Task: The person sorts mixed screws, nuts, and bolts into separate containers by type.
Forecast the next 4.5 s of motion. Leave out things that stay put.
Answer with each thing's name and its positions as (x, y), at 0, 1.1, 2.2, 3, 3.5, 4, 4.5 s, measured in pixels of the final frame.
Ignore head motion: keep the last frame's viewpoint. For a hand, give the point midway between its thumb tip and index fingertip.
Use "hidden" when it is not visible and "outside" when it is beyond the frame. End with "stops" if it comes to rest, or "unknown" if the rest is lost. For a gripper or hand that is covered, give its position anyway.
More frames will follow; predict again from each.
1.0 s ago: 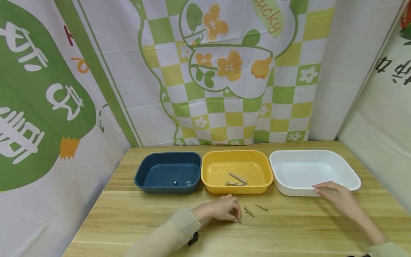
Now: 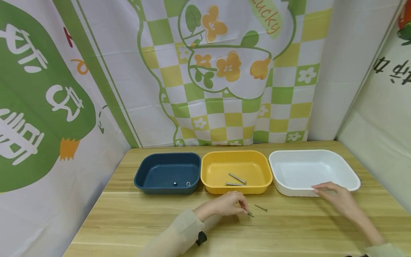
small dark screw: (249, 213) (263, 200) (281, 183) (289, 181) (290, 179) stops
left hand: (249, 211) (265, 198) (282, 183) (290, 180) (292, 180) (288, 181) (286, 186)

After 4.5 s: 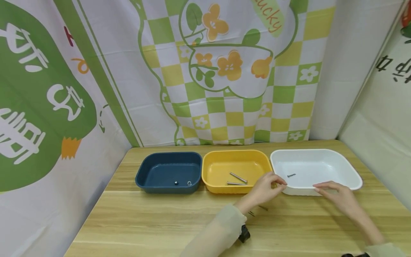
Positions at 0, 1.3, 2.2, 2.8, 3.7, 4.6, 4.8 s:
left hand: (287, 185) (275, 205) (267, 206) (267, 209) (267, 211) (269, 210) (270, 210)

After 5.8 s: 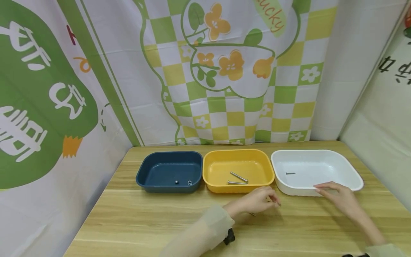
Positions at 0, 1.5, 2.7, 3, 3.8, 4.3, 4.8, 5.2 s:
small dark screw: (279, 205) (289, 186) (295, 181) (292, 178) (285, 169) stops
left hand: (280, 203) (291, 184) (297, 179) (295, 178) (292, 185) (288, 192) (279, 196) (271, 199)

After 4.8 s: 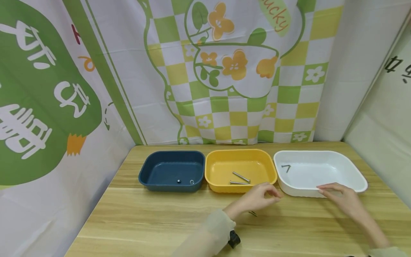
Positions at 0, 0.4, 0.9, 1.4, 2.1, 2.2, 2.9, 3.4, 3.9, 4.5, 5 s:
brass-colored screw: (254, 212) (254, 212) (254, 212) (254, 212) (254, 212) (252, 210) (251, 211) (252, 211) (252, 210) (254, 207) (260, 203)
left hand: (281, 197) (274, 200) (263, 203) (257, 205) (252, 207) (252, 207) (252, 208) (253, 208) (252, 207) (255, 205) (262, 202)

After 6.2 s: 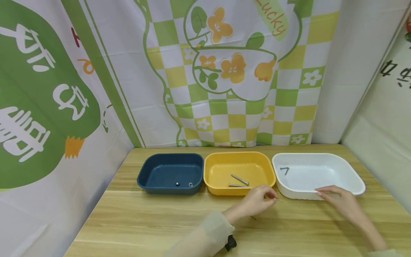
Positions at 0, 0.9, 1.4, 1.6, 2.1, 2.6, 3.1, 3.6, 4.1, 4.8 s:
brass-colored screw: (278, 198) (289, 189) (291, 185) (292, 184) (294, 183) (294, 189) (286, 175) stops
left hand: (278, 198) (287, 188) (289, 184) (290, 183) (292, 183) (293, 183) (291, 184) (288, 190) (281, 199) (268, 209)

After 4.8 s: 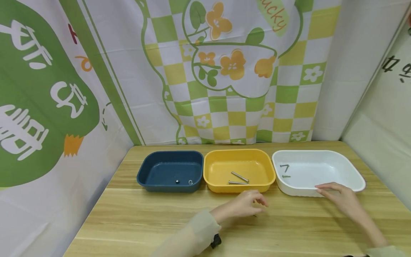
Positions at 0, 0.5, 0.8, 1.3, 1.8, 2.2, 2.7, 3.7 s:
thin dark screw: (254, 215) (254, 215) (254, 215) (254, 215) (253, 214) (253, 214) (254, 214) (260, 209)
left hand: (268, 207) (260, 210) (257, 211) (256, 213) (257, 213) (257, 214) (256, 214) (262, 206)

